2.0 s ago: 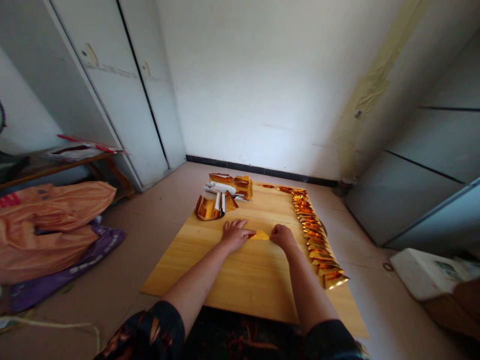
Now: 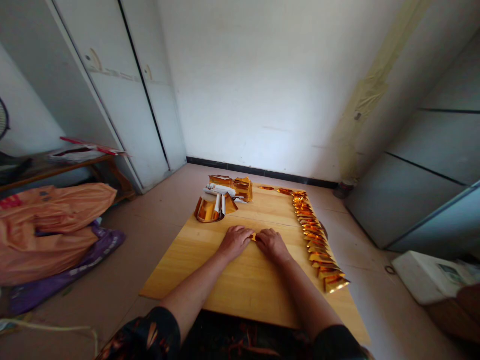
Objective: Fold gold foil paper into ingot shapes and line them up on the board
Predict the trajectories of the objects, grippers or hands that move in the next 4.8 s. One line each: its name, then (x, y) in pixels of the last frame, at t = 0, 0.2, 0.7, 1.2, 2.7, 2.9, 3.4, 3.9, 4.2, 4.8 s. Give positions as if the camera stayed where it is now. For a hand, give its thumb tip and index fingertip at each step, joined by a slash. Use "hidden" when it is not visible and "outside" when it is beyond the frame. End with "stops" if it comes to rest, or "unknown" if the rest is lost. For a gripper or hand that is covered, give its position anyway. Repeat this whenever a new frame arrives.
folded gold foil ingot: (253, 237) (253, 236) (253, 235) (253, 232) (253, 232) (254, 232) (254, 234) (252, 230) (253, 229) (253, 225)
left hand: (249, 240)/(256, 232) (248, 238)/(255, 233) (245, 239)/(253, 233) (253, 235)/(251, 219) (254, 237)/(254, 243) (254, 237)/(254, 244) (254, 237)/(254, 244) (254, 232)/(255, 237) (256, 232)/(256, 238) (257, 226)/(257, 229)
right hand: (258, 240)/(256, 240) (258, 238)/(256, 239) (258, 238)/(258, 242) (257, 236)/(256, 240) (259, 235)/(258, 239) (260, 235)/(257, 238) (260, 234)/(258, 238) (257, 238)/(257, 233) (258, 238)/(258, 236) (266, 230)/(267, 230)

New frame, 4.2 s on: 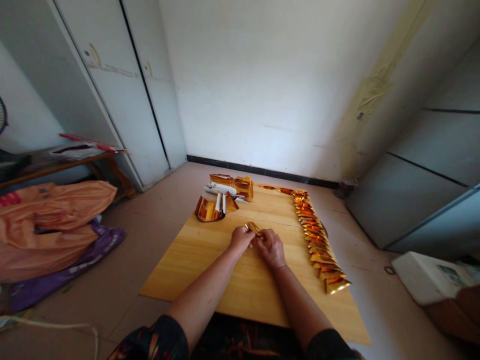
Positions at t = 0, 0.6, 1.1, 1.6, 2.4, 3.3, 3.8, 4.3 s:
folded gold foil ingot: (253, 229) (254, 224) (259, 221) (258, 217) (255, 214) (268, 190) (267, 189) hidden
left hand: (257, 232)/(256, 237) (257, 226)/(258, 229) (264, 223)/(265, 225) (264, 219)/(263, 222) (264, 218)/(262, 218) (252, 232)/(252, 230) stops
right hand: (259, 238)/(258, 235) (267, 229)/(267, 229) (268, 224)/(267, 227) (269, 222)/(267, 224) (260, 224)/(261, 215) (267, 191)/(269, 191) (267, 191)/(269, 190) unknown

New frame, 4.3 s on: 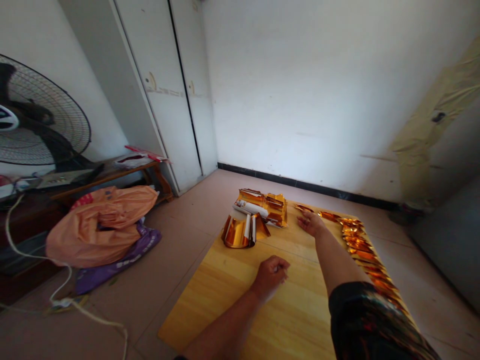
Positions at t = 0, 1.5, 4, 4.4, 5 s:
white-backed gold foil sheet: hidden hidden (244, 222) (247, 225) (252, 231)
left hand: (288, 272)/(288, 269) (285, 274)/(288, 270) (245, 224)/(245, 235) unknown

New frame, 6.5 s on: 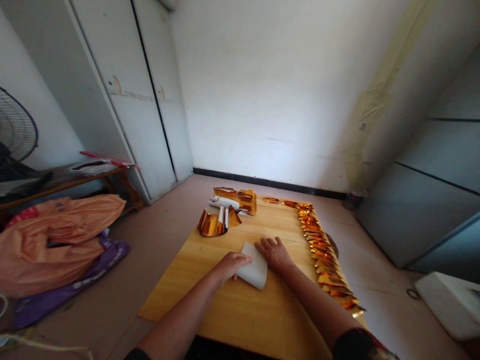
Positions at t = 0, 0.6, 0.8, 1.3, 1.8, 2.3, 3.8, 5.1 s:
white-backed gold foil sheet: (253, 265) (255, 259) (255, 260) (258, 253) stops
left hand: (251, 260)/(251, 261) (252, 253)/(253, 263) (246, 256)/(249, 260) (248, 254)/(250, 257) (251, 249)/(250, 256) (250, 254)/(248, 239) (248, 257)/(252, 252) (250, 260)/(256, 250)
right hand: (262, 252)/(255, 244) (263, 278)/(255, 263) (269, 273)/(259, 260) (265, 260)/(262, 259) (266, 252)/(266, 246) (265, 253)/(267, 242) (267, 257)/(266, 255) (264, 257)/(265, 245)

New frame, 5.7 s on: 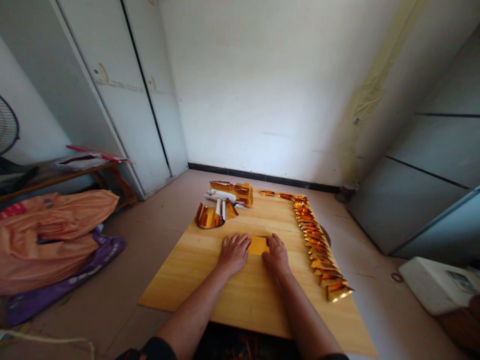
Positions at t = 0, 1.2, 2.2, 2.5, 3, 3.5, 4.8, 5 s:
left hand: (246, 250)/(252, 240) (245, 253)/(252, 241) (247, 252)/(251, 245) (245, 247)/(249, 247) (244, 243)/(247, 240) stops
right hand: (269, 253)/(266, 238) (263, 253)/(259, 248) (259, 250)/(257, 247) (260, 253)/(258, 246) (263, 243)/(260, 238) (262, 241)/(261, 239) stops

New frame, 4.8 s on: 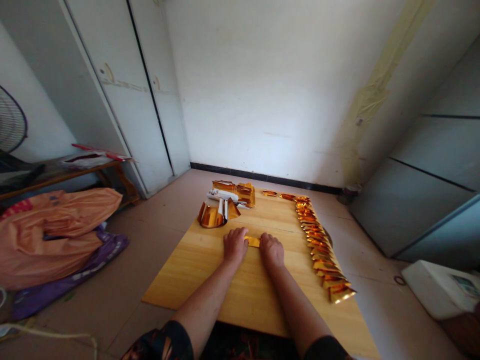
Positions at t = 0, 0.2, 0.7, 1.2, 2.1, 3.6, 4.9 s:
left hand: (246, 240)/(247, 234) (248, 240)/(251, 241) (248, 242)/(251, 244) (249, 243)/(251, 242) (242, 243)/(251, 239) (245, 249)/(250, 248) (246, 243)/(247, 246)
right hand: (263, 239)/(262, 242) (263, 241)/(263, 241) (262, 241)/(261, 243) (256, 244)/(261, 243) (270, 247)/(264, 239) (273, 253)/(267, 255) (267, 247)/(265, 250)

